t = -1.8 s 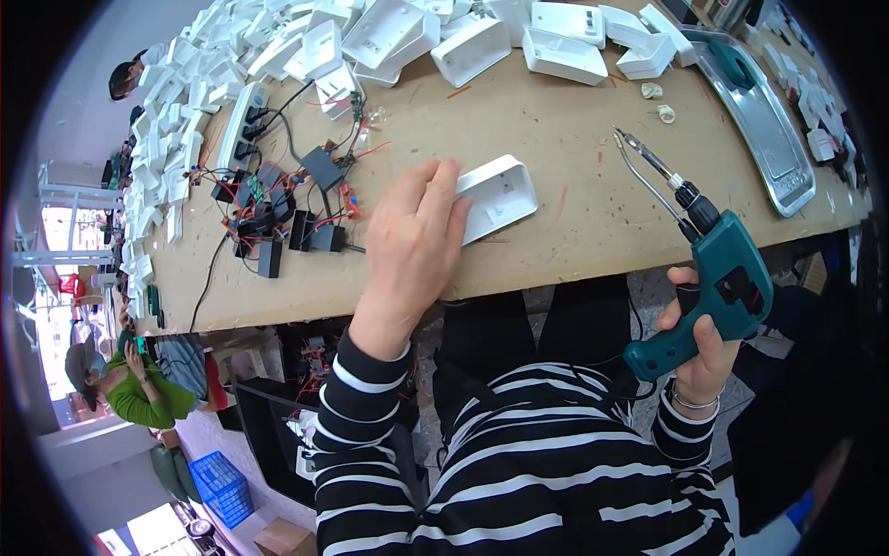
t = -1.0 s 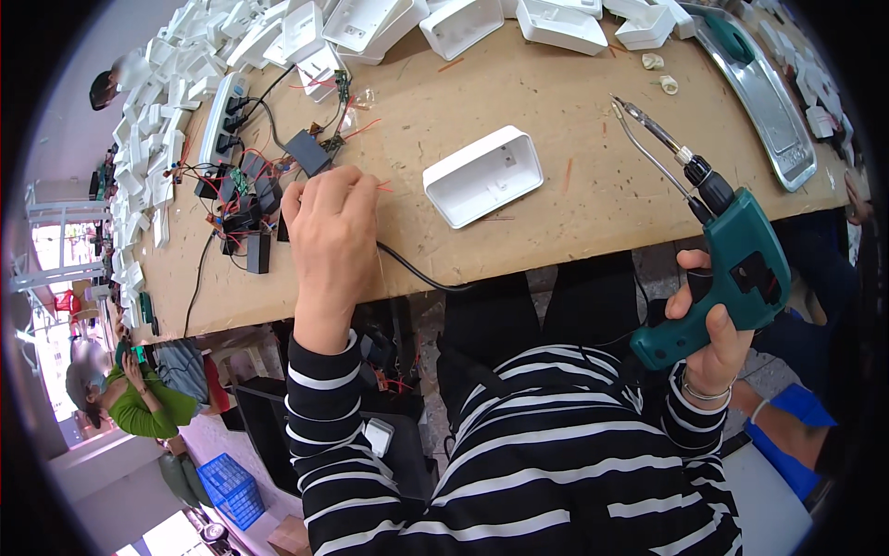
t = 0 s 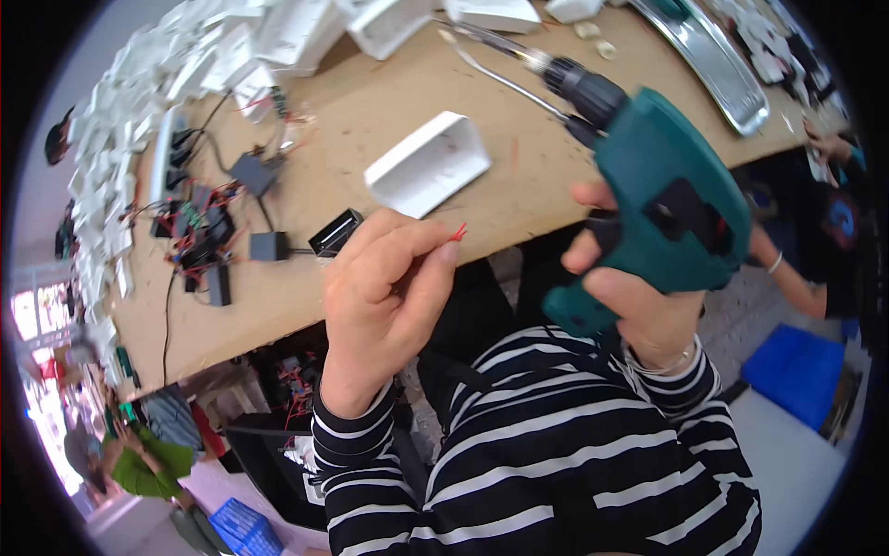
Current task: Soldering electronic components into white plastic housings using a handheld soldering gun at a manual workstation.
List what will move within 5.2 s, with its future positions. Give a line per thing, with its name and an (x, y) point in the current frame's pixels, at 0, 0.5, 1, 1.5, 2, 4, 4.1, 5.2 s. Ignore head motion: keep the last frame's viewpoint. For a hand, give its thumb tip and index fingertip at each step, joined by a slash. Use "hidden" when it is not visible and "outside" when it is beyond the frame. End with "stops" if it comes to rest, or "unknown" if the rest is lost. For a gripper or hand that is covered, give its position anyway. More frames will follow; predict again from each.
teal soldering gun: (664, 188) (595, 180) (617, 190) (563, 198) (630, 167) (688, 269) (686, 275) (638, 257)
white plastic housing: (428, 165) (428, 165) (428, 165) (428, 165) (428, 165) (443, 156) (444, 156) (438, 148)
black module with red wires: (336, 232) (378, 234) (372, 230) (374, 232) (372, 230) (348, 233) stops
left hand: (444, 246)/(443, 236) (481, 269)/(483, 263) (484, 264)/(484, 253) (482, 262)/(486, 247) (474, 254)/(470, 242) (443, 184)/(439, 172) (443, 183)/(439, 171) (436, 165)/(433, 152)
right hand: (595, 276)/(611, 165) (527, 264)/(528, 186) (532, 250)/(543, 199) (528, 246)/(531, 206) (552, 238)/(563, 167) (631, 326)/(641, 244) (628, 335)/(635, 254) (597, 319)/(599, 241)

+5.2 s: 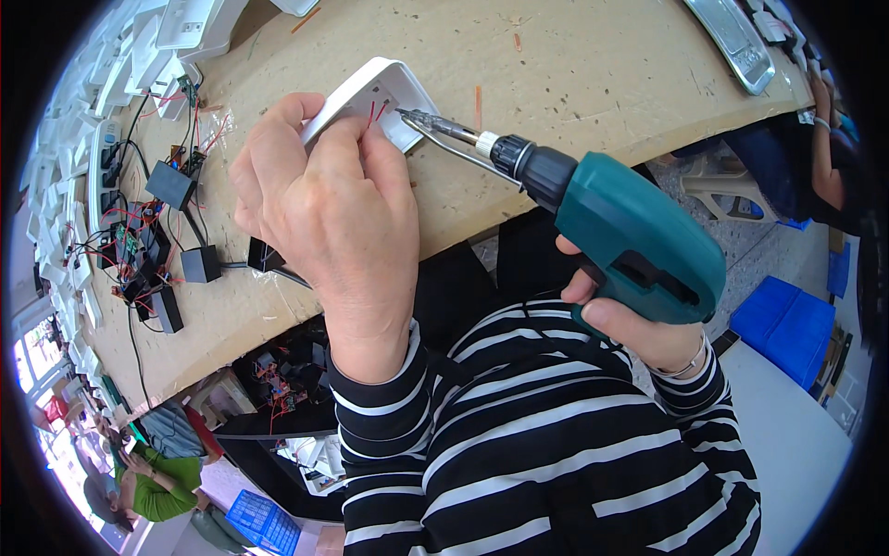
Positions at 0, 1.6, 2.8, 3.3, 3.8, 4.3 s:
teal soldering gun: (639, 236) (621, 214) (628, 224) (622, 222) (642, 233) (662, 255)
right hand: (588, 312)/(589, 216) (577, 293)/(578, 211) (577, 302)/(578, 234) (572, 301)/(579, 231) (587, 310)/(596, 219) (598, 332)/(609, 231)

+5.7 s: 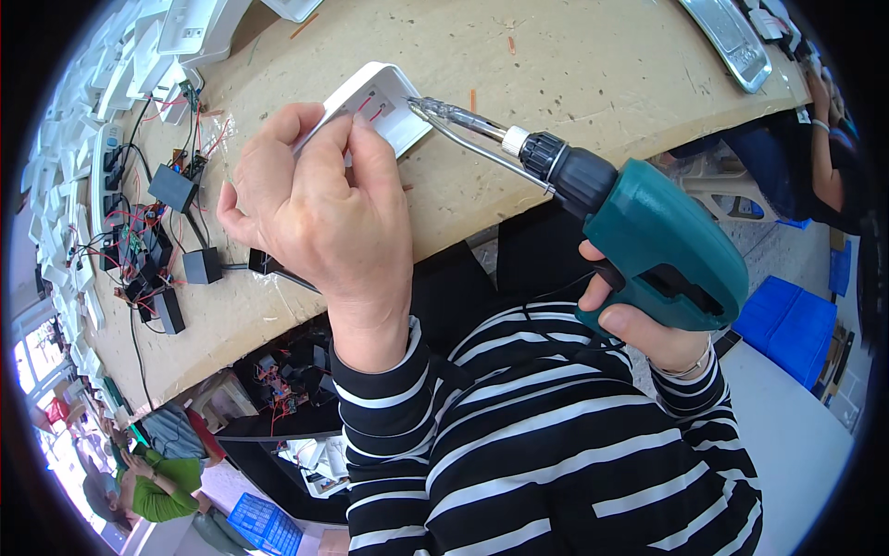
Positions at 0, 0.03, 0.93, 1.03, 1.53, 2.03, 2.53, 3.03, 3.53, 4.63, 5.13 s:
teal soldering gun: (664, 243) (663, 242) (646, 234) (641, 230) (635, 217) (632, 212) (629, 206) (620, 202) (619, 205) (626, 217) (618, 213)
right hand: (597, 321)/(600, 221) (596, 321)/(598, 220) (586, 311)/(590, 211) (584, 305)/(589, 203) (577, 298)/(586, 192) unknown

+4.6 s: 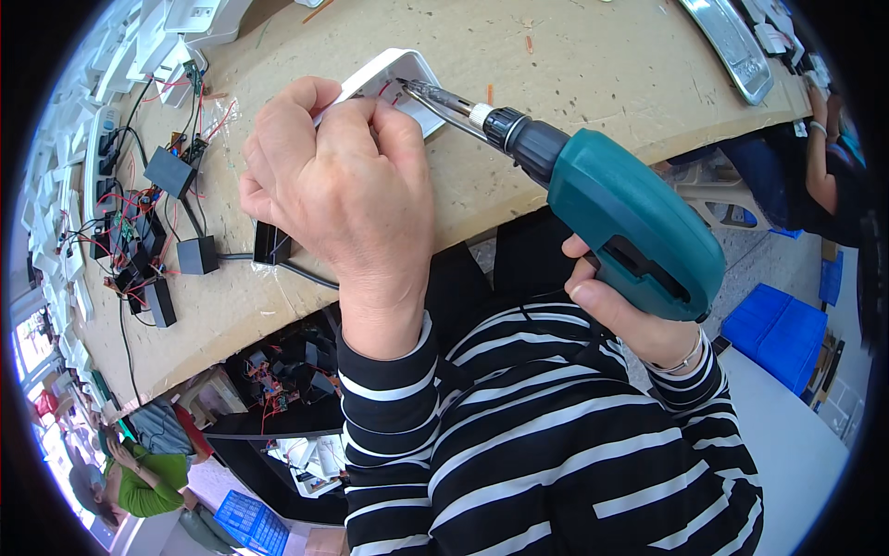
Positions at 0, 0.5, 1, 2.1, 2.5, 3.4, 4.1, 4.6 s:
teal soldering gun: (636, 220) (629, 216) (633, 217) (680, 257) (711, 240) (725, 225) (719, 172) (739, 169)
white plastic housing: (378, 103) (378, 102) (380, 101) (377, 103) (366, 106) (369, 114) (293, 465) hidden
white plastic housing: (190, 13) (190, 13) (190, 13) (190, 13) (190, 13) (190, 13) (190, 13) outside
left hand: (375, 112)/(372, 117) (376, 113)/(373, 114) (379, 113)/(373, 114) (371, 114)/(366, 112) (365, 119)/(351, 111) (398, 158)/(325, 86) (294, 488)/(249, 459) unknown
right hand: (572, 289)/(583, 227) (567, 283)/(579, 221) (573, 287)/(587, 219) (607, 319)/(620, 224) (640, 299)/(662, 197) (665, 284)/(686, 188) (679, 249)/(661, 145) (703, 226)/(694, 145)

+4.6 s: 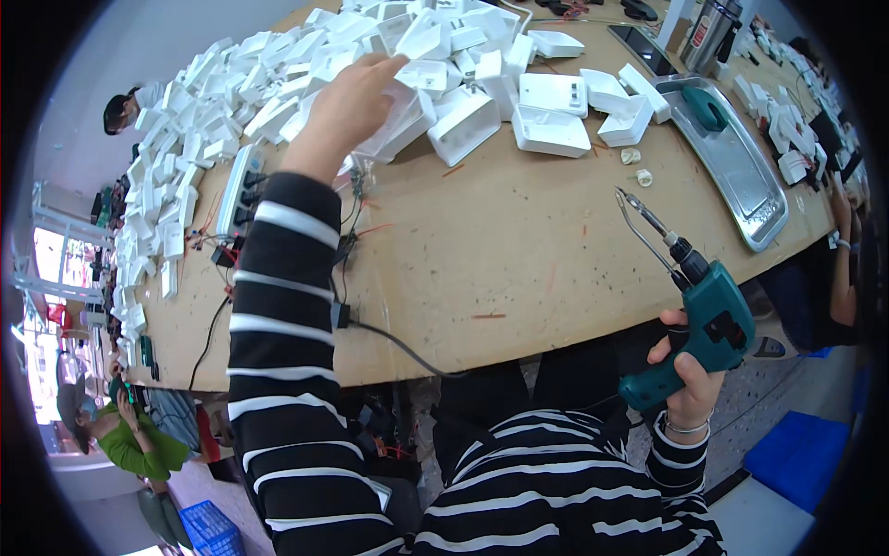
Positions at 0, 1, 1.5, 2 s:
teal soldering gun: (717, 314) (713, 322) (707, 309) (684, 292)
white plastic housing: (382, 108) (476, 291) stops
black module with red wires: (330, 237) (330, 237) (329, 255) (329, 275)
left hand: (385, 74)/(398, 54) (418, 253)/(393, 227) (329, 163)/(303, 158) (253, 238)/(255, 214)
right hand: (679, 357)/(689, 298) (676, 368)/(690, 304) (673, 353)/(682, 294) (657, 346)/(647, 278)

